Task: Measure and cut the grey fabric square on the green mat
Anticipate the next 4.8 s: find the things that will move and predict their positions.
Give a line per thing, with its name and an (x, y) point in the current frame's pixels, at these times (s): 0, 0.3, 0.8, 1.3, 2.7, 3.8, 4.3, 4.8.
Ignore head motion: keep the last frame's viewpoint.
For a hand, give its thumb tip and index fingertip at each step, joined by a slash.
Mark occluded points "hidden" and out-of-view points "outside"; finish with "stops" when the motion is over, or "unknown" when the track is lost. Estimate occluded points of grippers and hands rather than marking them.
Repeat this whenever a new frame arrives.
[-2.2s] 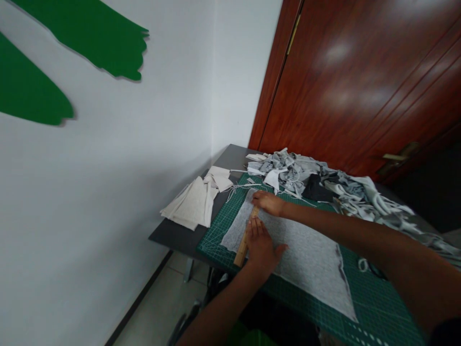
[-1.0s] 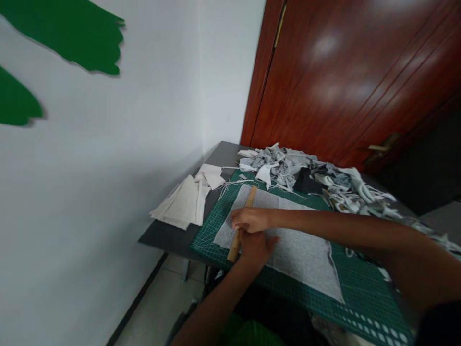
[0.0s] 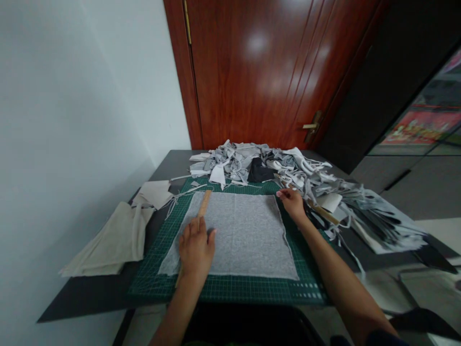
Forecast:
wooden ruler: (194, 232) (195, 227) (192, 227) (177, 225) (169, 230) stops
black fabric scissors: (316, 215) (316, 215) (316, 215) (307, 210) (311, 209) (332, 226) (373, 322) outside
left hand: (212, 230)/(202, 219) (202, 229)/(195, 230) (191, 232)/(197, 231) (171, 227)/(174, 228) (251, 267)/(247, 236) (252, 289)/(261, 258) (264, 305)/(260, 259) (295, 273)/(302, 253)
right hand: (279, 192)/(278, 194) (289, 194)/(284, 190) (312, 219)/(310, 214) (313, 222)/(315, 215) (303, 216)/(312, 210) (325, 205)/(310, 215) outside/(339, 293) outside

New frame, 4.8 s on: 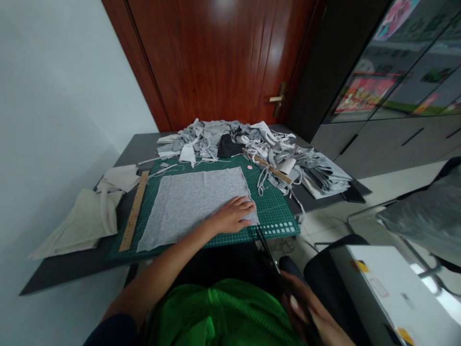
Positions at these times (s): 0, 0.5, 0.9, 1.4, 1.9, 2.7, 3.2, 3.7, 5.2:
black fabric scissors: (274, 267) (272, 261) (270, 260) (269, 260) (269, 254) (268, 251) (266, 249) (266, 248) (261, 237)
left hand: (251, 224)/(257, 209) (249, 218)/(256, 209) (249, 218)/(256, 208) (249, 219)/(255, 208) (249, 217)/(256, 208) (252, 222)/(256, 206) (248, 214)/(252, 204) (248, 213)/(252, 204) (247, 213)/(249, 196)
right hand: (288, 296)/(274, 276) (276, 284)/(270, 268) (273, 282)/(270, 265) (273, 284)/(271, 266) (271, 272)/(269, 263) (269, 265)/(268, 257) (266, 262)/(267, 252) (266, 266)/(267, 253) (262, 249)/(263, 243)

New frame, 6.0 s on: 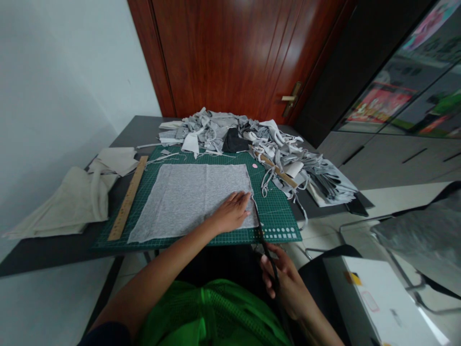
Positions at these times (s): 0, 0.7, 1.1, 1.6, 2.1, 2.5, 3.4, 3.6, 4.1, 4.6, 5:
black fabric scissors: (263, 240) (265, 240) (264, 233) (262, 230) (262, 231) (262, 231) (262, 236) (261, 231) stops
left hand: (248, 213)/(253, 194) (249, 202)/(250, 206) (247, 200)/(256, 201) (248, 199)/(255, 198) (248, 199)/(256, 197) (248, 199)/(255, 198) (251, 210)/(255, 194) (252, 213)/(254, 192) (248, 201)/(245, 185) stops
right hand: (263, 256)/(263, 246) (275, 257)/(270, 250) (269, 247)/(268, 243) (263, 239)/(264, 236) (260, 241)/(263, 236) (260, 242)/(262, 236) (264, 248)/(265, 244) (261, 244)/(264, 239) (262, 243)/(261, 234) (260, 243)/(262, 235) (258, 242)/(260, 234)

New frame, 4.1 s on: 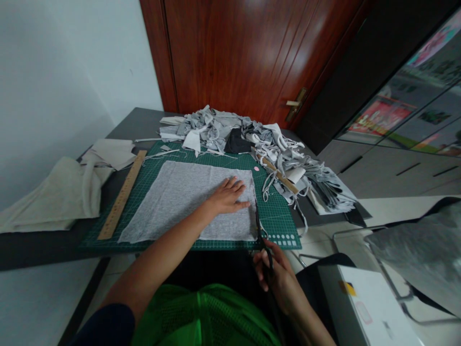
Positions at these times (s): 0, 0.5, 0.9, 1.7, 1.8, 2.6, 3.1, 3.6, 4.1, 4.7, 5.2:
black fabric scissors: (261, 238) (260, 238) (260, 238) (259, 238) (260, 238) (261, 231) (261, 231) (259, 225) (259, 226) (259, 227) (258, 219)
left hand: (249, 205)/(246, 188) (249, 204)/(245, 188) (249, 204)/(247, 188) (247, 206)/(246, 188) (247, 206)/(246, 188) (247, 206)/(246, 188) (250, 209)/(253, 194) (251, 205)/(245, 186) stops
right hand: (264, 251)/(262, 241) (263, 250)/(262, 241) (260, 250)/(261, 240) (261, 251)/(262, 240) (261, 251)/(262, 239) (263, 239)/(265, 238) (265, 238)/(265, 237) (260, 231)/(262, 231) (257, 233)/(260, 231) (257, 235)/(260, 230) (261, 222)/(264, 226)

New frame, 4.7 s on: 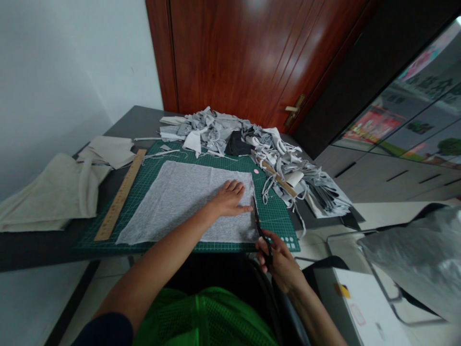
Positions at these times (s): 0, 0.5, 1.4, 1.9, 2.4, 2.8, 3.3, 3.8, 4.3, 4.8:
black fabric scissors: (260, 229) (259, 221) (257, 217) (258, 215) (255, 210) (254, 209) (254, 209) (254, 206) (253, 202) (253, 202)
right hand: (260, 237)/(261, 232) (263, 224)/(264, 228) (256, 221)/(258, 220) (260, 215)/(263, 220) (254, 212)/(257, 214) (253, 213)/(256, 214) (252, 214)/(256, 214) (254, 206)/(259, 210) (251, 202)/(255, 206) (250, 205)/(254, 207)

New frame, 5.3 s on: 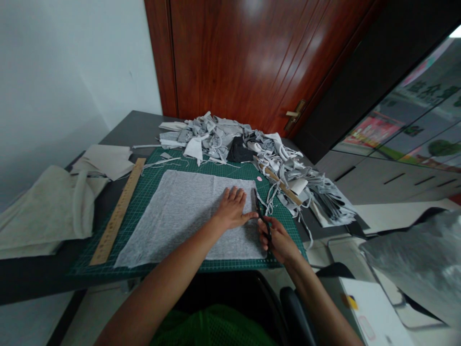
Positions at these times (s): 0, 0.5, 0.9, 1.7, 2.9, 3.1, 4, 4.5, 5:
black fabric scissors: (261, 214) (260, 209) (259, 208) (259, 210) (258, 203) (258, 202) (259, 203) (281, 223) (265, 229)
left hand: (257, 214)/(246, 195) (257, 213)/(246, 195) (256, 213)/(247, 194) (258, 217)/(246, 195) (259, 218)/(246, 195) (258, 218)/(246, 195) (257, 217)/(246, 195) (240, 219)/(238, 203) (239, 208)/(237, 194)
right hand: (258, 219)/(261, 219) (260, 211)/(264, 216) (256, 209)/(261, 212) (256, 211)/(260, 211) (256, 205)/(261, 206) (255, 206)/(260, 207) (258, 205)/(263, 207) (286, 230)/(286, 229) (272, 235)/(269, 234)

